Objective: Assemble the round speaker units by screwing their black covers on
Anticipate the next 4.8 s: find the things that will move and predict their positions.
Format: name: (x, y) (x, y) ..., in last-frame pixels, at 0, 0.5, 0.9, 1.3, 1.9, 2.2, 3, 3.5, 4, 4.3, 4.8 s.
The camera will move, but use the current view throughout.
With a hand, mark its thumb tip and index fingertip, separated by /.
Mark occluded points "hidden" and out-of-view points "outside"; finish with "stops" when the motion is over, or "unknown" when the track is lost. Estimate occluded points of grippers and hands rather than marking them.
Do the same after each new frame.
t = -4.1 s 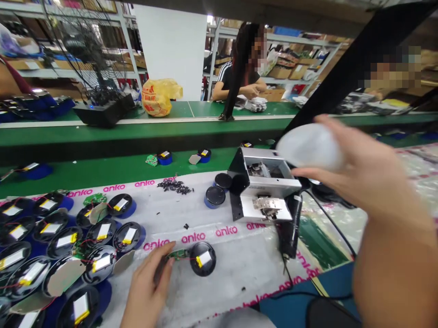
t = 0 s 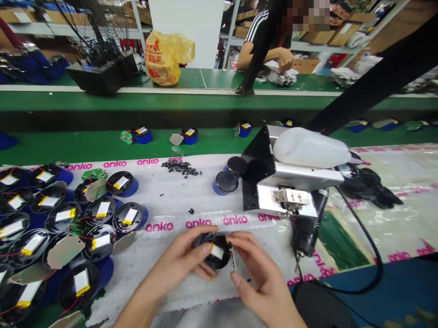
round black cover: hidden hidden hidden hidden hidden hidden hidden (386, 186) (265, 250) (234, 256) (232, 261)
left hand: (218, 245)/(217, 230) (220, 247)/(219, 234) (205, 251)/(211, 225) (212, 245)/(215, 225) (209, 244)/(213, 227) (217, 251)/(214, 229) unknown
right hand: (233, 269)/(227, 242) (229, 270)/(220, 247) (223, 267)/(205, 254) (220, 267)/(205, 247) (219, 259)/(211, 244) (217, 260)/(210, 244) (407, 196)/(393, 183) (374, 192)/(388, 170) (270, 272)/(253, 234) (233, 272)/(231, 234) (232, 274)/(226, 245)

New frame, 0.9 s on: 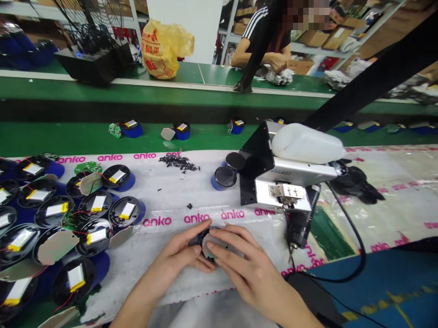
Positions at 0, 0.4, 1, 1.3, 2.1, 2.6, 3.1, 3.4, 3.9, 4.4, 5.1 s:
round black cover: hidden hidden hidden hidden hidden (373, 182) (263, 242) (233, 248) (231, 253) (209, 247) (211, 244)
left hand: (204, 244)/(209, 219) (211, 238)/(213, 219) (208, 237)/(211, 221) (216, 243)/(212, 223) unknown
right hand: (222, 259)/(204, 247) (219, 259)/(204, 240) (218, 251)/(210, 237) (216, 253)/(209, 237) (392, 190)/(380, 179) (363, 186)/(376, 166) (267, 262)/(251, 227) (231, 263)/(230, 227) (231, 266)/(225, 238) (211, 266)/(199, 228) (300, 219)/(298, 209)

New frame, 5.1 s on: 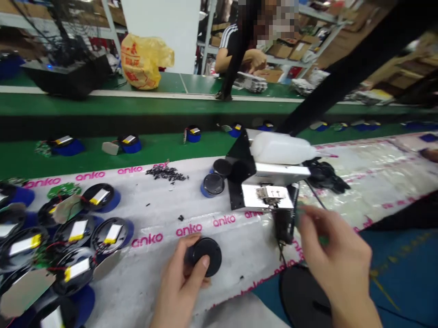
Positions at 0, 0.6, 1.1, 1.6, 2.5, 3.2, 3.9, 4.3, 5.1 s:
round blue speaker unit: (202, 258) (234, 233) (230, 233) (226, 234) (231, 234) (228, 232) (236, 233) (234, 235) (211, 249)
round black cover: (206, 257) (239, 233) (234, 232) (229, 232) (234, 233) (231, 231) (238, 232) (236, 234) (214, 247)
black electric screwdriver: (286, 216) outside (414, 248) (354, 253) (397, 222) (339, 212) (396, 182) (338, 214) hidden
left hand: (208, 251)/(201, 241) (235, 230)/(219, 222) (232, 232)/(222, 221) (230, 233)/(227, 221) (235, 247)/(225, 217) (236, 247)/(231, 220) (234, 245)/(226, 215) (239, 252)/(231, 221) (213, 270)/(207, 223)
right hand: (285, 219)/(282, 209) outside/(433, 199) unknown

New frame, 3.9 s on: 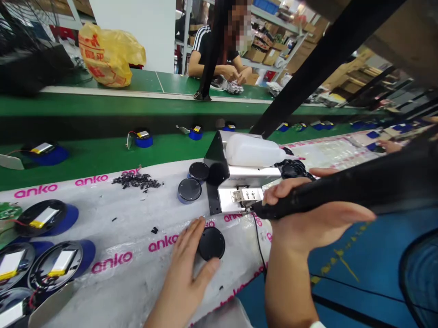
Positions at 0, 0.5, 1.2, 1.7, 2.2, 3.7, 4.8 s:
white plastic glue bottle: (253, 151) (253, 151) (253, 151) (253, 151) (253, 151) (256, 222) hidden
round blue speaker unit: (209, 244) (206, 247) (173, 273) outside hidden hidden hidden
round blue speaker unit: (47, 153) (47, 153) (47, 153) (47, 153) (50, 167) (186, 247) (190, 254)
round black cover: (211, 243) (208, 245) (175, 271) outside hidden hidden hidden
black electric screwdriver: (349, 185) (290, 225) hidden hidden (285, 204) (272, 212) (272, 212)
left hand: (211, 254)/(204, 222) (217, 261)/(208, 228) (187, 287)/(183, 233) outside (79, 188)/(67, 151) (186, 258)/(187, 227) (171, 264)/(167, 239)
right hand: (386, 208)/(316, 174) (273, 251)/(239, 191) unknown

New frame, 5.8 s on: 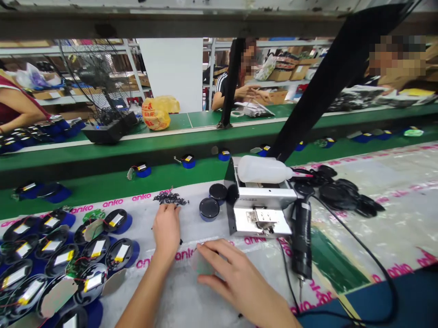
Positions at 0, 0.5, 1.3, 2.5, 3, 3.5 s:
round blue speaker unit: (209, 261) (204, 261) (195, 260) (208, 266) (206, 267) (199, 266)
left hand: (178, 205)/(183, 208) (187, 260)/(183, 256) (187, 268)/(187, 250) (209, 266)/(211, 267) (210, 260)/(210, 263) (203, 266)/(207, 246)
right hand: (200, 277)/(194, 247) (195, 280)/(192, 255) (190, 286)/(182, 263) (219, 275)/(218, 252) (218, 281)/(211, 256) (208, 278)/(199, 265)

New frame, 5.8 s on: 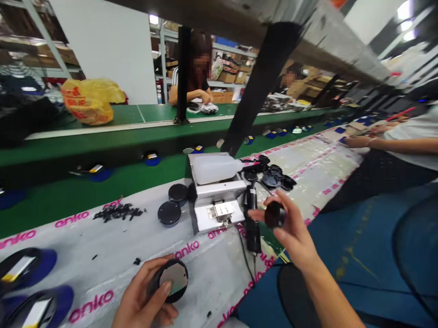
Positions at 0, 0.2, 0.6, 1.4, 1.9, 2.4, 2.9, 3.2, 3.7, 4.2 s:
round blue speaker unit: hidden (169, 283) (168, 286) (161, 289) (158, 293) (163, 291) (168, 282) (176, 279) stops
round black cover: (274, 215) (240, 262) (202, 275) (176, 294) (164, 289) (167, 288) (172, 281) (179, 277) stops
black electric screwdriver: (252, 220) (252, 220) (252, 220) (252, 220) (252, 220) (252, 220) (254, 222) (337, 219) (275, 158) (264, 170)
right hand: (272, 221)/(272, 195) (230, 261)/(239, 261) (216, 297)/(200, 245) (184, 296)/(161, 283) (176, 304)/(142, 283) (179, 296)/(149, 279) (251, 222)/(253, 221) (358, 248)/(292, 219) (264, 188)/(239, 176) (262, 196)/(233, 184)

